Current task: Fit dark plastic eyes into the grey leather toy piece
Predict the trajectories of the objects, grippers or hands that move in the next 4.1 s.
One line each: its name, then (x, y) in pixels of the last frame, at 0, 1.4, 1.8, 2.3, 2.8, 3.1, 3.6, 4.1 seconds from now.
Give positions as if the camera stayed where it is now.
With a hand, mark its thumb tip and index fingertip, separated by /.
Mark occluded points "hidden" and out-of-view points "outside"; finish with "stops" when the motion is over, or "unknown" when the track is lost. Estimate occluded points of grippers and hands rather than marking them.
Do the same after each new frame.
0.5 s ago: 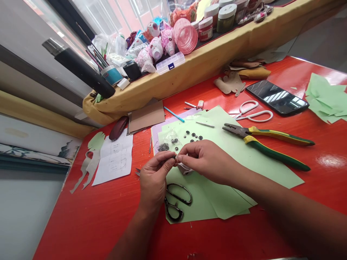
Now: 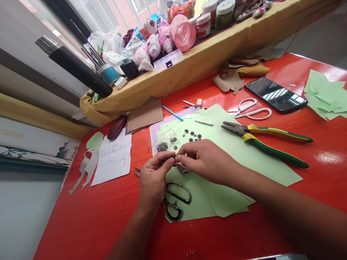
small dark plastic eye: (176, 158) (172, 156) (172, 156) (172, 157) (172, 157) (174, 158) (168, 154) (171, 156)

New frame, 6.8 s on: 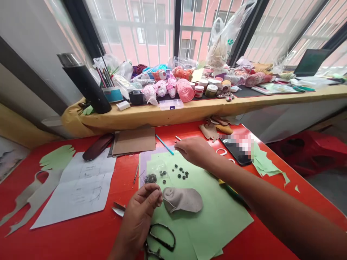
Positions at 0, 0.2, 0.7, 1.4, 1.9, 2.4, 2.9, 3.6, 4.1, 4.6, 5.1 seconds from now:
small dark plastic eye: hidden hidden (161, 188) (173, 197) (175, 197) (179, 189) (179, 188) (177, 190) stops
grey leather toy piece: (182, 200) (182, 200) (182, 200) (182, 200) (182, 200) (182, 200) (182, 200) (184, 204) (185, 213) (186, 215) (182, 211)
left hand: (159, 189)/(158, 188) (158, 188)/(156, 187) (161, 189)/(160, 185) (173, 198)/(170, 191) (174, 197)/(171, 192) (171, 200)/(171, 196) (173, 212)/(174, 206) (172, 193)/(165, 195) (172, 199)/(167, 195) (175, 201)/(171, 203) (175, 198)/(172, 200)
right hand: (180, 149)/(180, 153) (174, 138)/(174, 142) (166, 162)/(165, 164) (174, 195)/(174, 200) (177, 196)/(178, 203) (180, 187)/(182, 193) (181, 187)/(181, 192) (180, 188)/(180, 194) stops

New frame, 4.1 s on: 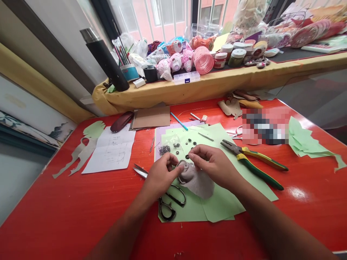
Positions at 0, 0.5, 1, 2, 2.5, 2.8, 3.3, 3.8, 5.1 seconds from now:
grey leather toy piece: (196, 180) (196, 180) (192, 175) (188, 174) (188, 174) (188, 174) (187, 175) (189, 180) (190, 181)
left hand: (184, 166)/(179, 163) (185, 167)/(182, 170) (185, 162)/(183, 166) (183, 161)/(184, 164) (184, 162)/(183, 166) (184, 162)/(183, 167) (184, 162)/(181, 168) stops

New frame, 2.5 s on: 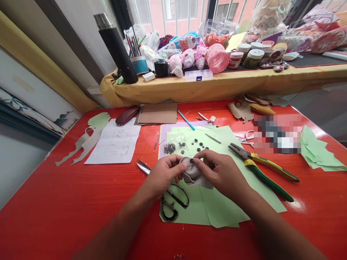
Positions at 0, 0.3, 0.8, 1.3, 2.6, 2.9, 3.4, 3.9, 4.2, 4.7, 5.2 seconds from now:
small dark plastic eye: (191, 160) (192, 160) (191, 161) (191, 163) (192, 162) (191, 162) (191, 164) (190, 167) (189, 167) (190, 166) hidden
grey leather toy piece: (195, 176) (194, 176) (194, 176) (196, 181) stops

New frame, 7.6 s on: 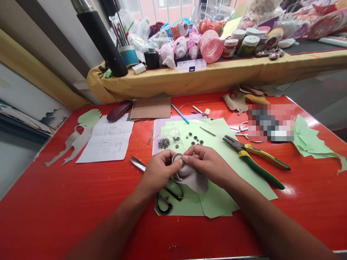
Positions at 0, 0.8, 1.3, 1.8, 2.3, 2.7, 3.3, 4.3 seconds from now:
grey leather toy piece: (191, 176) (192, 175) (194, 177) (190, 178) (187, 174) (185, 164) (184, 164) (188, 168)
left hand: (188, 161)/(181, 162) (190, 161)/(181, 164) (186, 162)/(183, 168) (185, 160)/(180, 169) (184, 159)/(181, 167) (179, 158)/(182, 161) (180, 159)/(183, 159) (182, 158)/(179, 159)
right hand: (183, 156)/(185, 160) (183, 157)/(188, 164) (182, 162)/(188, 168) (181, 161)/(188, 168) (180, 160)/(187, 166) (187, 160)/(186, 161) (188, 159)/(187, 161) (187, 157)/(185, 155)

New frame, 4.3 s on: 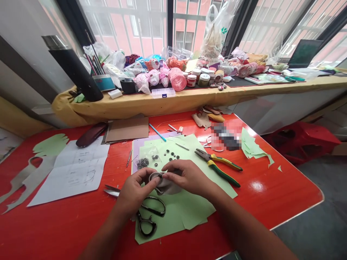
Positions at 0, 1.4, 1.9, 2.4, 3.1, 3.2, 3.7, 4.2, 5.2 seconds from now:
small dark plastic eye: hidden (160, 181) (164, 190) (164, 191) (171, 190) (172, 187) hidden hidden hidden
grey leather toy piece: (166, 185) (168, 193) (174, 210) (169, 211) (185, 213) (186, 211) (160, 184) (162, 178) (164, 179)
green and yellow pliers: (214, 161) (218, 160) (195, 176) (182, 174) (186, 166) (185, 166) (194, 178) stops
left hand: (160, 177)/(158, 177) (161, 182)/(159, 182) (164, 192)/(165, 191) (163, 195)/(165, 193) (169, 192)/(170, 190) (171, 189)/(171, 188) (159, 172)/(159, 170) (165, 167)/(164, 167) (165, 170)/(165, 170)
right hand: (164, 174)/(162, 173) (218, 165)/(217, 157) (204, 172)/(192, 170) (190, 175)/(182, 173) (194, 166)/(172, 172) (193, 167)/(173, 174) (200, 186)/(186, 170) stops

